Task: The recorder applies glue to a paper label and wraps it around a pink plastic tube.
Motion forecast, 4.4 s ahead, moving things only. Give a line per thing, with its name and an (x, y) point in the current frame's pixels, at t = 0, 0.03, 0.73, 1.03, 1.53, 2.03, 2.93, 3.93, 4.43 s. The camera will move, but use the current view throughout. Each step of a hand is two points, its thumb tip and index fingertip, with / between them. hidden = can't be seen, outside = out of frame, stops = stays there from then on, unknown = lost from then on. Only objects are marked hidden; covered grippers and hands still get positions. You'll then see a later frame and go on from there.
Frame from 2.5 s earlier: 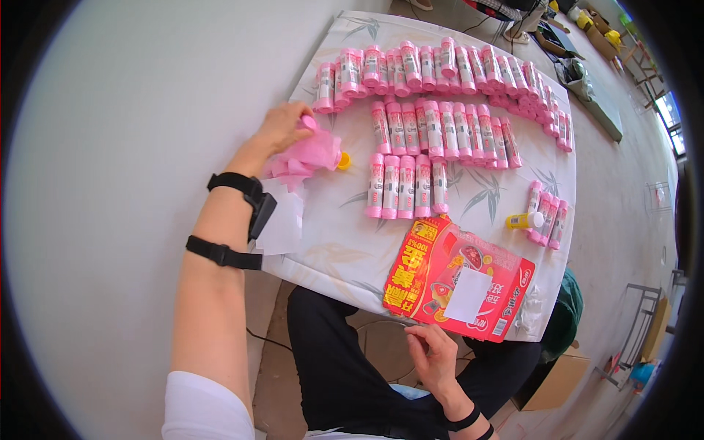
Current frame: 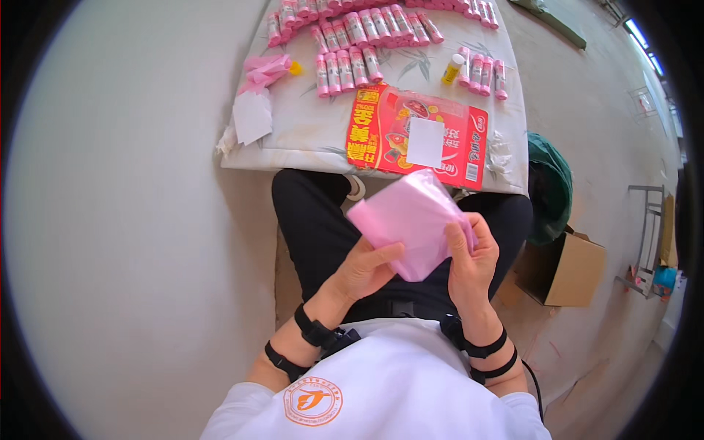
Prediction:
pink plastic bag roll: (411, 223) (413, 223) (415, 217) (423, 214) (408, 206) (378, 229) (392, 244) (407, 250) (409, 252)
left hand: (402, 246)/(412, 218) (399, 246)/(409, 217) (384, 238)/(396, 214) (384, 235)/(395, 213) (370, 219)/(386, 204) (377, 228)/(374, 211) (389, 259)/(388, 256) (402, 248)/(399, 248) (399, 248)/(400, 254)
right hand: (453, 226)/(449, 224) (456, 224)/(452, 222) (483, 189)/(474, 186) (502, 177)/(491, 174) (488, 167)/(468, 169) (405, 248)/(407, 238) (424, 252)/(419, 253) (439, 251)/(443, 243) (427, 252)/(426, 251)

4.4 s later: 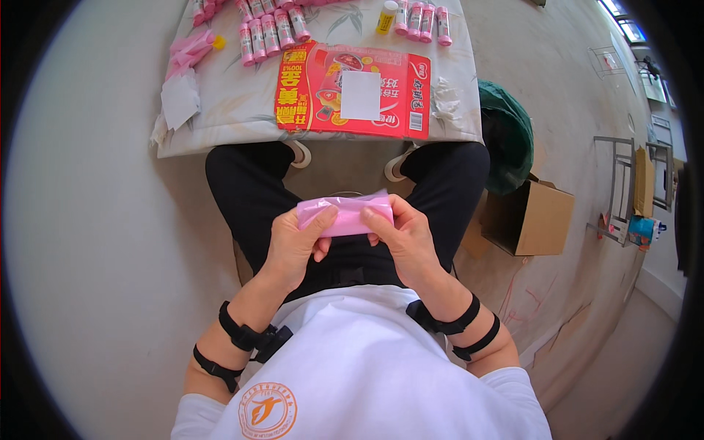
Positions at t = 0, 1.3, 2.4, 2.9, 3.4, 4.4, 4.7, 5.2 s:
pink plastic bag roll: (345, 214) (345, 194) (343, 180) (349, 188) (345, 182) (345, 184) (362, 248) (364, 271)
left hand: (334, 212)/(338, 218) (330, 197)/(329, 195) (333, 194)/(325, 191) (338, 200)/(318, 185) (313, 177)/(315, 181) (322, 182)/(319, 170) (343, 233)/(370, 233) (346, 280)/(386, 247)
right hand: (365, 212)/(365, 210) (375, 186)/(371, 188) (369, 189)/(373, 192) (373, 190)/(380, 180) (374, 184)/(366, 182) (378, 170)/(383, 150) (384, 195)/(363, 145) (377, 191)/(298, 141)

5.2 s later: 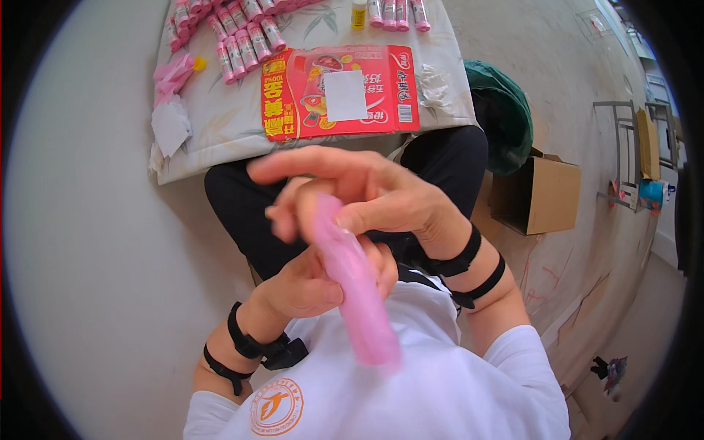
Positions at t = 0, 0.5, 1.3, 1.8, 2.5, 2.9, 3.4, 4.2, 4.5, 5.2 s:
pink plastic bag roll: (354, 280) (305, 203) (309, 189) (311, 196) (340, 172) (351, 140) (348, 112) (362, 103) (342, 115) (349, 108)
left hand: (340, 290)/(379, 252) (312, 220)/(304, 190) (317, 181)/(316, 180) (315, 196)/(311, 184) (316, 172)/(316, 161) (328, 133)/(330, 133) (327, 103)/(327, 105) (336, 99)/(331, 85) (338, 121)/(343, 116) (341, 109)/(341, 110)
right hand: (351, 205)/(276, 162) (361, 207)/(359, 196) (353, 194)/(371, 160) (347, 213)/(357, 170) (368, 178)/(369, 158) (377, 134)/(376, 127) (366, 104)/(373, 107) (373, 100)/(382, 107) (356, 107)/(363, 111) (378, 118)/(364, 124)

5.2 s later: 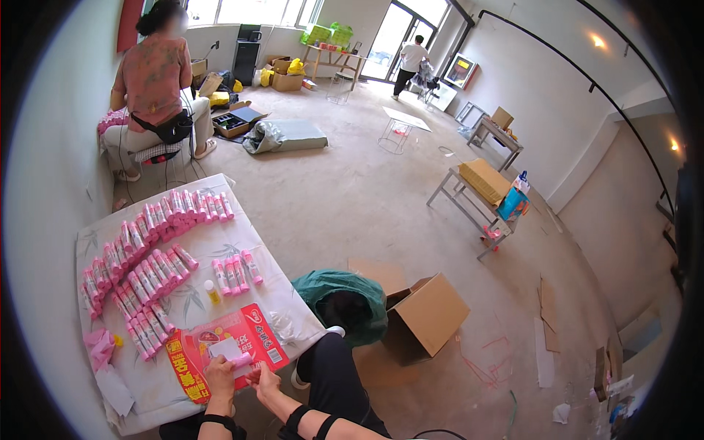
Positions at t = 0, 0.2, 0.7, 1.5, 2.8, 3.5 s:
right hand: (261, 361)/(254, 369) (260, 360)/(251, 368) (260, 361)/(252, 368) (259, 366)/(251, 371) (261, 361)/(257, 356) (244, 364)/(235, 354)

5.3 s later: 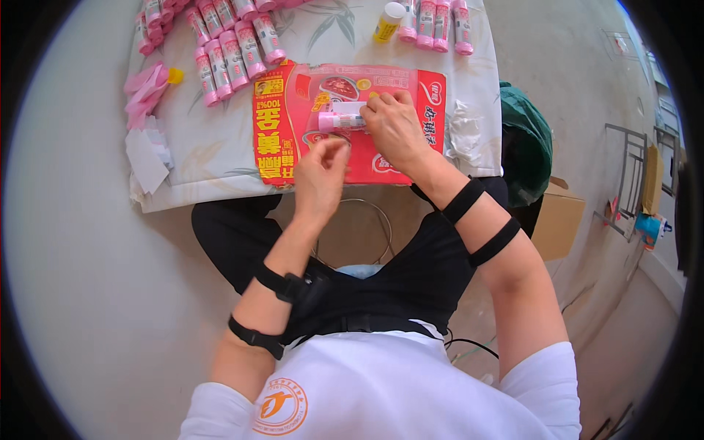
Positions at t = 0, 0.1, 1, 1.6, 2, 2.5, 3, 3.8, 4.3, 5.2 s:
pink plastic bag roll: (348, 121) (345, 121) (400, 60) (336, 185) (258, 314) (261, 370) (251, 370) (257, 366) (287, 377) (309, 390)
paper label with white back: (349, 114) (345, 114) (404, 67) (346, 206) (263, 307) (283, 380) (287, 372) (289, 384) (308, 408) (341, 434)
red printed cardboard sheet: (351, 123) (351, 123) (329, 169) (215, 382) stops
left hand: (347, 145)/(345, 131) (351, 151)/(349, 142) (341, 191)/(321, 160) (357, 248)/(342, 194) (252, 323)/(269, 293) (252, 365)/(252, 324) (255, 402)/(261, 371) (262, 384)/(280, 346) (246, 389)/(271, 347) (297, 426)/(316, 396)
right hand: (370, 122)/(368, 118) (371, 122)/(369, 117) (422, 92)/(436, 74) (387, 218)/(396, 195) (314, 337)/(303, 326) (341, 423)/(351, 356) (315, 391)/(286, 339) (336, 399)/(305, 372) (359, 403)/(316, 382) (362, 404)/(344, 371)

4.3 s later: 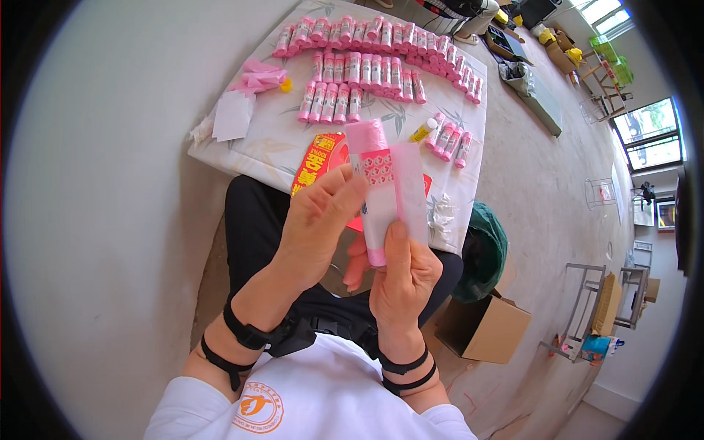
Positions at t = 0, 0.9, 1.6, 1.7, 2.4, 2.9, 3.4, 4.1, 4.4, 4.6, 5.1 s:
pink plastic bag roll: (375, 190) (378, 208) (389, 204) (390, 205) (395, 205) (395, 206) (405, 217) (411, 227) (415, 229) (415, 231) (422, 225)
paper label with white back: (389, 196) (398, 222) (417, 219) (418, 223) (407, 222) (396, 222) (403, 234) (409, 245) (412, 248) (411, 247) (418, 240)
left hand: (360, 177)/(376, 173) (389, 191)/(393, 194) (403, 197)/(413, 191) (403, 199)/(414, 194) (405, 191)/(429, 193) (401, 190)/(423, 195) (412, 205)/(429, 210) (407, 208)/(438, 214) (417, 210)/(448, 219) (411, 208)/(443, 224) (394, 188)/(442, 222)
right hand: (400, 229)/(363, 233) (385, 263)/(380, 236) (380, 264)/(415, 221) (374, 265)/(400, 228) (378, 258)/(416, 212) (377, 256)/(418, 206) (377, 267)/(420, 222) (380, 277)/(415, 232) (388, 276)/(423, 232) (386, 278)/(418, 236) (388, 272)/(420, 232)

